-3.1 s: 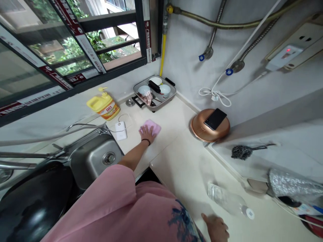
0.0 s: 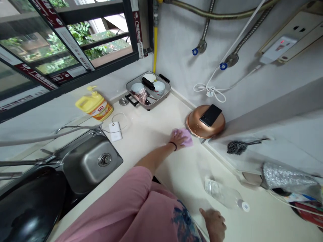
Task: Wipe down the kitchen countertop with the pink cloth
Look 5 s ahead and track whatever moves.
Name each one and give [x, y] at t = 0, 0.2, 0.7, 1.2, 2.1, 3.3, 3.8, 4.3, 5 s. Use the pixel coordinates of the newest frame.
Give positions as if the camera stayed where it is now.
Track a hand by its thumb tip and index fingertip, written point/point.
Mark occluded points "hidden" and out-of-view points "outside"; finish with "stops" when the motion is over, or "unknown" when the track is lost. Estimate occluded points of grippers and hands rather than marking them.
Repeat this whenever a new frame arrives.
pink cloth: [183, 138] [159, 123] [186, 145] [169, 135] [188, 153] [165, 146] [161, 144] stops
left hand: [185, 146]/[187, 138] [164, 128]/[161, 122] [190, 156]/[190, 146] [173, 144]/[172, 136] [190, 164]/[192, 155] [169, 159]/[169, 148] [163, 129]/[164, 131] [146, 127]/[148, 132] [144, 129]/[146, 135]
right hand: [197, 207]/[209, 213] [197, 207]/[211, 212] [197, 207]/[213, 213] [202, 207]/[218, 215] [200, 207]/[217, 214] [202, 206]/[217, 213] [201, 206]/[212, 212] [191, 181]/[192, 185] [146, 84]/[151, 80]

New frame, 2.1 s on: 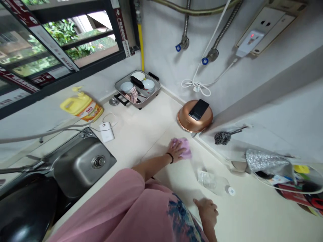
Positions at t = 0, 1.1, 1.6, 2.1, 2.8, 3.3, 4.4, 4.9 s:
pink cloth: [181, 148] [159, 144] [154, 141] stops
square glass lid with black handle: [137, 85] [137, 85] [137, 85] [137, 85] [137, 85] [138, 84] [155, 112] [154, 115]
left hand: [183, 158]/[185, 150] [163, 155]/[162, 145] [155, 126]/[156, 128] [138, 126]/[140, 130] [136, 128]/[138, 133] [136, 125]/[138, 131] [132, 78]/[131, 78] [133, 78]/[132, 78]
right hand: [195, 198]/[210, 203] [196, 197]/[211, 202] [196, 197]/[206, 202] [184, 174]/[185, 178] [135, 83]/[140, 79] [135, 80]/[138, 80] [154, 108]/[155, 108] [154, 113]/[154, 112]

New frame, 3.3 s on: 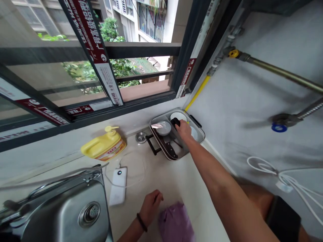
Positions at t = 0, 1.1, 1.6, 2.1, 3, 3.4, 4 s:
square glass lid with black handle: [177, 128] [196, 185] [194, 190] [190, 191] [184, 198] [182, 196] [180, 196]
white bowl with dark rim: [178, 118] [178, 119] [178, 118] [178, 119] [168, 120] [158, 121] [154, 122]
left hand: [162, 193]/[161, 203] [172, 119]/[169, 117] [171, 118]/[169, 115] [173, 119]/[171, 119] [160, 125]/[159, 120] [149, 126]/[149, 122] [146, 127]/[145, 122]
right hand: [176, 125]/[178, 124] [200, 185]/[198, 180] [198, 192]/[196, 186] [195, 193]/[193, 188] [186, 202]/[183, 194] [184, 201]/[181, 193] [181, 199]/[180, 193]

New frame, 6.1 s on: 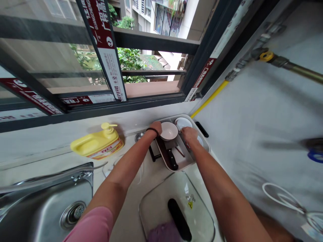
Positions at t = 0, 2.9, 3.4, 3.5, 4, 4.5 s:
square glass lid with black handle: [178, 216] [181, 135] stops
left hand: [159, 130]/[160, 127] [151, 198]/[152, 192] [158, 201]/[158, 195] [158, 202]/[159, 196] [161, 201]/[161, 194] [160, 206]/[161, 200]
right hand: [180, 131]/[183, 132] [181, 133]/[184, 131] [181, 134]/[183, 130] [181, 134]/[183, 131] [181, 133]/[183, 130] [181, 133]/[189, 127]

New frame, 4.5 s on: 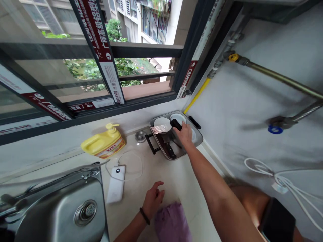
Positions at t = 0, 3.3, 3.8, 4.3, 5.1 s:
pink cloth: [172, 223] [184, 197] [156, 158] [156, 171] [152, 225]
left hand: [164, 191]/[164, 187] [190, 218]/[192, 204] [160, 160]/[158, 151] [159, 176]/[155, 165] [157, 235]/[157, 212]

